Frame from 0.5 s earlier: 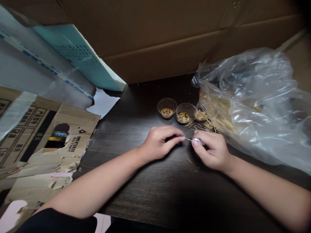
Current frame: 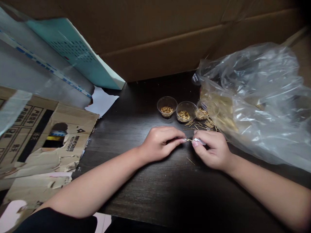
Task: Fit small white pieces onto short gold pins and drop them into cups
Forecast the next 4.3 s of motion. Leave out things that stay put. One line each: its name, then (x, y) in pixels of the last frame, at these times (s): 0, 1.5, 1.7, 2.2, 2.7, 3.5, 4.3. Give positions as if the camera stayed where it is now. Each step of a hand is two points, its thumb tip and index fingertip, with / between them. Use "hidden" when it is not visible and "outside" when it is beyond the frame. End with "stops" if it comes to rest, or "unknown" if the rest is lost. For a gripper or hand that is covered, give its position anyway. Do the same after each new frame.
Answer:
small folded white paper piece: (197, 140) (189, 145) (187, 144) (187, 142) (191, 139) (189, 138) hidden
short gold pin: (189, 140) (185, 143) (184, 142) (184, 141) (185, 139) (184, 137) (182, 134)
left hand: (186, 142)/(186, 140) (183, 143)/(182, 143) (182, 142)/(183, 143) (181, 143)/(184, 142) (182, 140)/(183, 140) (181, 139)/(183, 134) (179, 136)/(180, 135)
right hand: (193, 141)/(199, 150) (190, 146)/(195, 152) (188, 145)/(193, 152) (187, 145)/(193, 152) (190, 142)/(189, 147) (190, 142)/(189, 147) (195, 139)/(184, 134)

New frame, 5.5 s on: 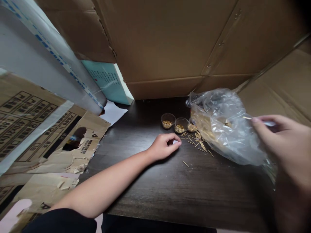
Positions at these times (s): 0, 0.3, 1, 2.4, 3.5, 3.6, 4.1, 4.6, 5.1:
small folded white paper piece: (270, 124) hidden hidden (190, 144) (189, 141) (189, 143) stops
short gold pin: (247, 118) (234, 118) hidden hidden hidden hidden hidden hidden hidden
right hand: (247, 124)/(248, 123) (234, 121)/(234, 121) (195, 127)/(195, 129) (184, 143)/(182, 143) (188, 145)/(185, 137) (186, 146)/(184, 141) (186, 145)/(182, 141) stops

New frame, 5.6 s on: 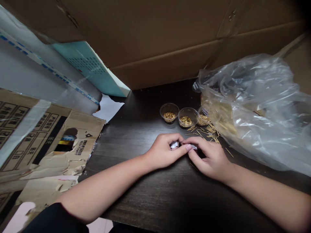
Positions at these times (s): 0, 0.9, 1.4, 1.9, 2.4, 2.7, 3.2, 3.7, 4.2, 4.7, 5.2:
small folded white paper piece: (193, 147) (192, 144) (194, 140) (194, 141) (191, 143) (189, 145) (187, 145) (202, 142) (211, 140) (212, 139) (206, 145)
left hand: (192, 148)/(186, 149) (187, 143)/(185, 148) (187, 141)/(186, 144) (187, 141)/(188, 144) (186, 144)/(188, 143) (184, 146)/(185, 146) (183, 147)/(184, 148) (190, 126)/(188, 125) (188, 116)/(189, 116) (188, 117)/(189, 116) (197, 143)/(193, 142)
right hand: (189, 149)/(184, 144) (189, 148)/(186, 139) (194, 144)/(190, 140) (194, 143)/(191, 140) (189, 145)/(186, 148) (188, 148)/(187, 152) (188, 148)/(185, 150) (200, 145)/(199, 150) (209, 143)/(207, 147) (211, 142)/(207, 143) (204, 145)/(197, 152)

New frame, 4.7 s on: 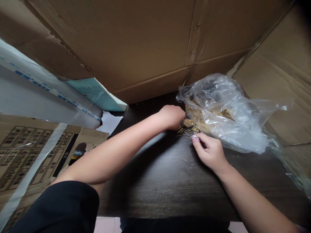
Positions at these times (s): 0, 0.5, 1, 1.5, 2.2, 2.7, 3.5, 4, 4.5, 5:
small folded white paper piece: (194, 137) (189, 142) (188, 142) (189, 141) (193, 144) (192, 146) (190, 148) (193, 144) (190, 145) (190, 144)
small folded white paper piece: hidden (166, 143) (168, 146) (169, 147) (181, 145) (182, 146) (182, 146) (178, 146) stops
left hand: (176, 122)/(177, 122) (182, 141)/(181, 141) (183, 143)/(183, 143) (184, 144)/(184, 145) (183, 144)/(180, 144) (183, 146)/(181, 146) (183, 150)/(185, 148) (182, 148)/(183, 148) stops
right hand: (193, 139)/(192, 141) (187, 141)/(185, 148) (182, 145)/(183, 147) (183, 146)/(186, 149) (188, 146)/(188, 147) (189, 147)/(188, 150) (189, 148)/(186, 150) (190, 145)/(194, 155) (184, 145)/(187, 155) (185, 145)/(189, 155)

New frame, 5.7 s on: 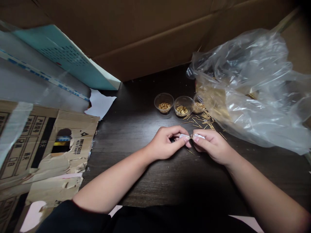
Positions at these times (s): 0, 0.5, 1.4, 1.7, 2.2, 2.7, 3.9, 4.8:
small folded white paper piece: (199, 136) (198, 138) (195, 143) (195, 143) (193, 143) (194, 139) (195, 135) (196, 135)
right hand: (191, 136)/(196, 148) (190, 139)/(194, 150) (190, 143)/(190, 152) (190, 144)/(189, 152) (191, 145)/(192, 153) (191, 142)/(193, 151) (194, 135)/(191, 136) (194, 136)/(193, 137)

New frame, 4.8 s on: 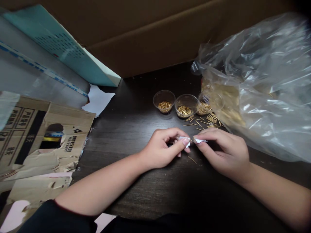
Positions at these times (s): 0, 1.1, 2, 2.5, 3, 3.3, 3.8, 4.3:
small folded white paper piece: (199, 140) (193, 142) (194, 138) (198, 138) (198, 137) (198, 137) (199, 135) (207, 152)
small folded white paper piece: (185, 140) hidden hidden hidden hidden hidden hidden (163, 126)
left hand: (192, 141)/(190, 145) (185, 144)/(188, 144) (186, 141)/(188, 141) (157, 99)/(166, 104) (161, 107)/(163, 106) (161, 107)/(162, 105) (161, 104)/(160, 105) (191, 124)/(182, 126)
right hand: (197, 141)/(195, 142) (195, 144)/(191, 145) (194, 141)/(191, 141) (195, 140)/(194, 140) (197, 139)/(194, 140) (196, 139)/(195, 139) (197, 138)/(195, 138) (206, 150)/(202, 150)

